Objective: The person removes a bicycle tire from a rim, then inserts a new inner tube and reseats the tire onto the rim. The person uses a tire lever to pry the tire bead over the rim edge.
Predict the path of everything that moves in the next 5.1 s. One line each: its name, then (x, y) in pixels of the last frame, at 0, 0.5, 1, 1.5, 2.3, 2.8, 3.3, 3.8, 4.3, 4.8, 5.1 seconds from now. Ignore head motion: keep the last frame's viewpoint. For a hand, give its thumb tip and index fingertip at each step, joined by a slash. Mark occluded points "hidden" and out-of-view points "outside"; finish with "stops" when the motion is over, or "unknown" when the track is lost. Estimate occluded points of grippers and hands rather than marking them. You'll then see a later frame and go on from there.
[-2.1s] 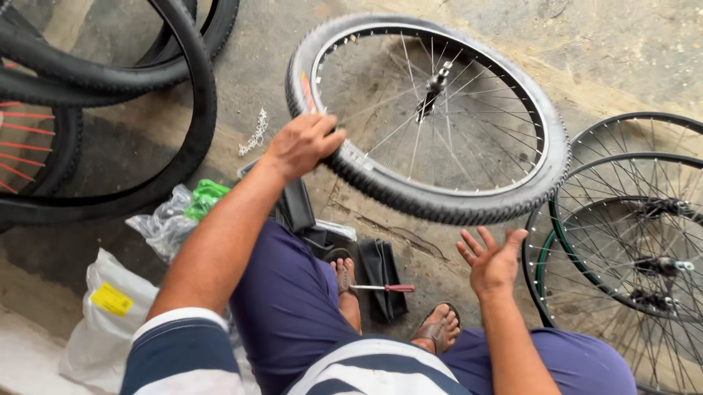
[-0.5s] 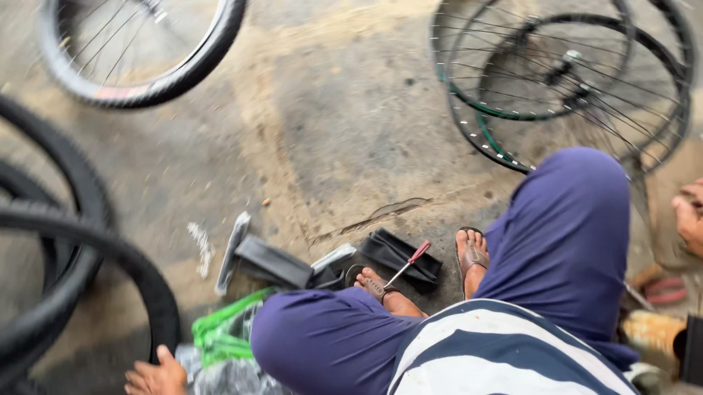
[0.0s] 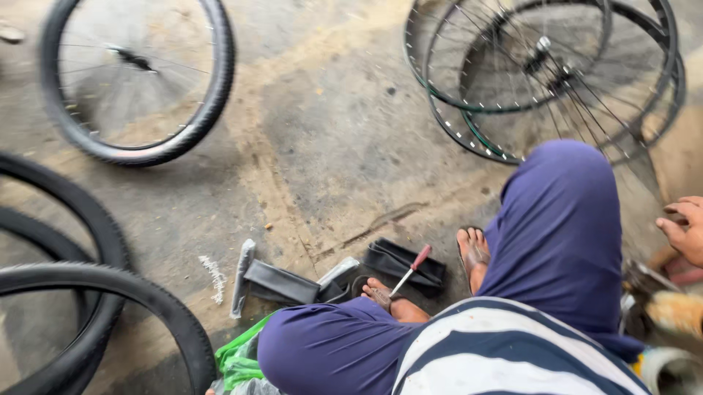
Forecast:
black knobby Ralson tire: (93, 346) outside (131, 339) (338, 199) (392, 67) (414, 165) (218, 154) (303, 114) (325, 106) (342, 141) (313, 156)
spoked rim with green tape: (544, 57) (544, 57) (544, 57) (544, 57) (544, 57) (544, 57) (544, 57) (544, 57) (537, 58) (537, 30) (535, 39)
left hand: (210, 350)/(188, 380) outside unknown

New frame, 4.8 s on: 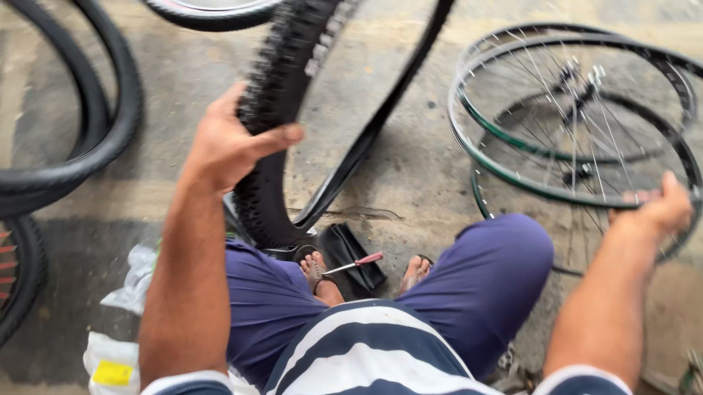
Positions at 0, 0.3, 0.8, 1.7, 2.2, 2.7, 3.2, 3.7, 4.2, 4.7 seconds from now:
black knobby Ralson tire: (324, 110) (305, 113) (270, 96) (291, 131) (279, 131) (294, 153) (298, 174) (303, 187) (311, 180) (312, 197)
spoked rim with green tape: (580, 115) (577, 123) (540, 153) (542, 157) (657, 164) (488, 111) (425, 121) (414, 140) (419, 133) (387, 163)
left hand: (298, 135)/(279, 99) (264, 133)/(245, 101) (222, 142)/(203, 116) (269, 165)/(247, 138) (267, 172)/(245, 148) (285, 204)/(289, 172) (303, 226)/(300, 182) (314, 234)/(309, 188) (321, 237)/(316, 194) (322, 251)/(316, 211)
right hand: (678, 172)/(669, 180) (638, 191)/(634, 197) (568, 222)/(607, 240) (533, 164)/(572, 154) outside/(686, 92) (497, 100)/(467, 115) (402, 124)/(394, 134) (393, 131)/(392, 141) (393, 125)/(388, 139) (366, 136)/(351, 138)

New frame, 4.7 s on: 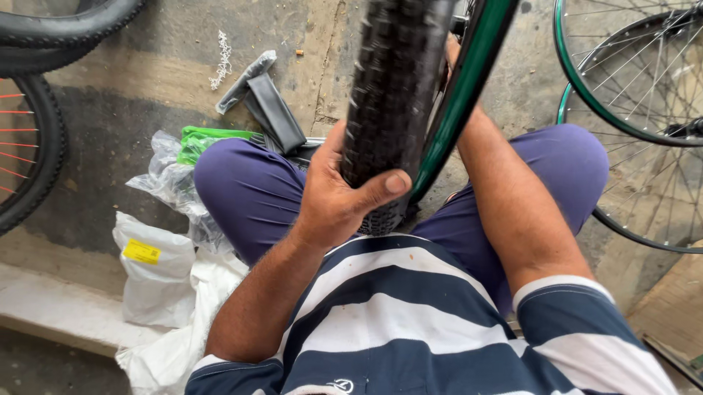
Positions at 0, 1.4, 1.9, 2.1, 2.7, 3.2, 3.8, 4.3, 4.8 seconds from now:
black knobby Ralson tire: (395, 104) outside outside outside (547, 7) (536, 40) (544, 62) outside outside
spoked rim with green tape: (461, 77) outside outside outside (479, 7) (484, 26) (493, 44) outside (478, 3)
left hand: (401, 178)/(392, 125) outside outside outside outside outside outside/(554, 16) outside outside
right hand: (445, 34)/(423, 35) (389, 59)/(403, 38) (529, 9)/outside (487, 49)/outside (530, 71)/(555, 2) outside outside outside outside

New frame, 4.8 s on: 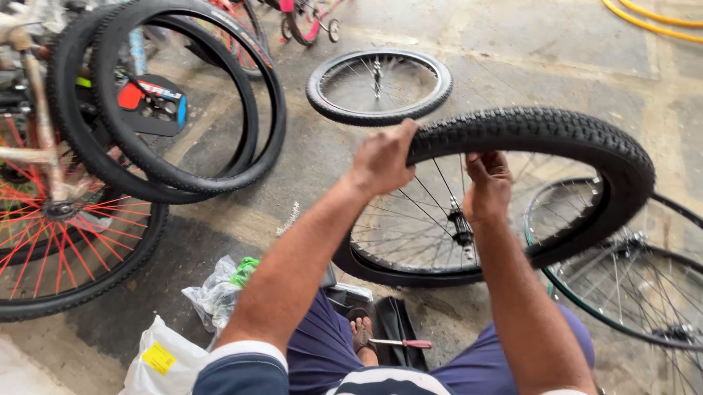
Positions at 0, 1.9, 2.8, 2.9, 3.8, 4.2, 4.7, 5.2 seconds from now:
black knobby Ralson tire: (492, 192) hidden (468, 196) (471, 193) (457, 211) (451, 214) (460, 220) (461, 226)
spoked rim with green tape: (467, 214) hidden (465, 223) (467, 225) (465, 223) (462, 224) (470, 227) (475, 230)
red-handled screwdriver: (402, 342) (391, 347) (396, 225) (375, 242) (391, 273) (393, 275) (399, 272) (371, 298)
right hand: (473, 157)/(483, 152) (390, 336)/(393, 326) (392, 237)/(388, 234) (374, 246)/(373, 249) (389, 280)/(391, 279) (393, 283)/(392, 280) (396, 281)/(401, 280) (365, 298)/(359, 308)

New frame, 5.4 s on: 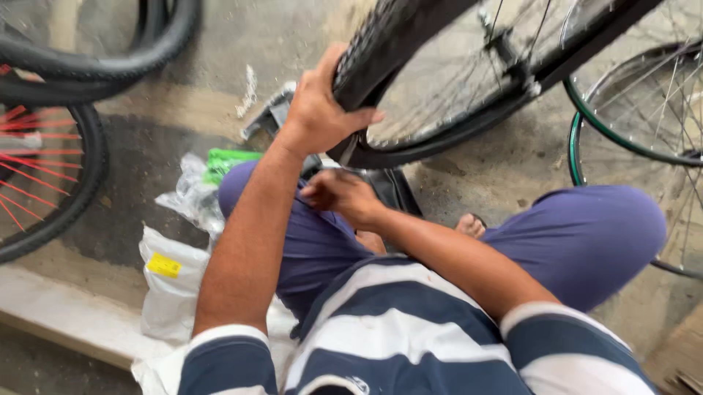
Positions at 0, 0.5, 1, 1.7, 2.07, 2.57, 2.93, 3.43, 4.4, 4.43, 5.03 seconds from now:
black knobby Ralson tire: (489, 55) (393, 56) (424, 62) (421, 57) stops
spoked rim with green tape: (507, 55) (410, 39) (426, 50) stops
red-handled screwdriver: (343, 167) (424, 228) stops
black rubber inner tube: (395, 195) (395, 195) (395, 195) (386, 217) (382, 191) (412, 181) (431, 197) (483, 143) (556, 158) (508, 136) (467, 130)
small metal wrench: hidden hidden hidden hidden hidden hidden hidden hidden outside outside (523, 372)
left hand: (379, 111)/(359, 51) (323, 75)/(263, 43) (338, 91)/(303, 82) (337, 147)/(332, 134) (403, 194)/(383, 139) (423, 176)/(424, 171) (435, 171)/(442, 140) (452, 42)/outside (411, 185)/(432, 173) (408, 182)/(429, 168) (379, 182)/(386, 181)
right hand: (334, 173)/(327, 185) (416, 190)/(419, 168) (452, 184)/(454, 161) (394, 235)/(393, 210) (398, 209)/(415, 188) (498, 132)/(481, 111) (487, 159)/(494, 143) (510, 166)/(512, 164) (487, 271)/(492, 259) (505, 279)/(513, 267) (490, 343)/(496, 348)

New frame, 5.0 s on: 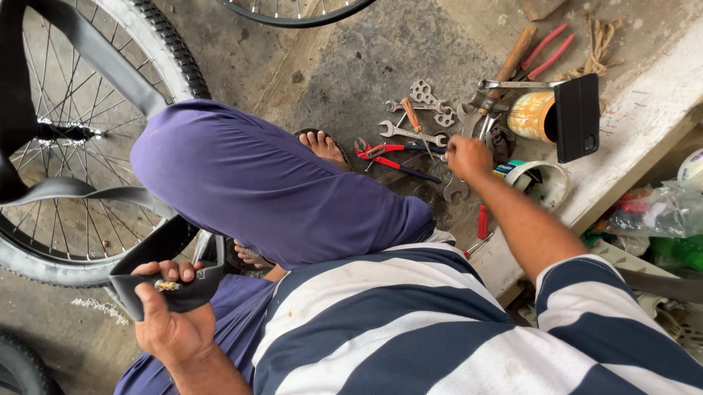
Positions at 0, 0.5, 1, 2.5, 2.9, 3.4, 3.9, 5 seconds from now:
black rubber inner tube: (99, 170) (113, 189) (105, 207) (97, 196) (54, 202) (48, 185) (54, 171) (67, 171)
small metal wrench: (481, 129) (454, 131) hidden (201, 198) (261, 177) hidden hidden hidden
left hand: (149, 283)/(156, 270) (172, 232)/(180, 196) (173, 221)/(207, 194) (165, 207)/(202, 187) (122, 237)/(123, 205) (162, 229)/(161, 190) (187, 202)/(183, 180) (206, 209)/(200, 190)
right hand: (441, 150)/(449, 146) (449, 126)/(451, 118) (311, 115)/(303, 112) (215, 183)/(230, 166) (278, 171)/(271, 167) (182, 170)/(207, 190) (206, 173)/(205, 166) (212, 171)/(215, 172)

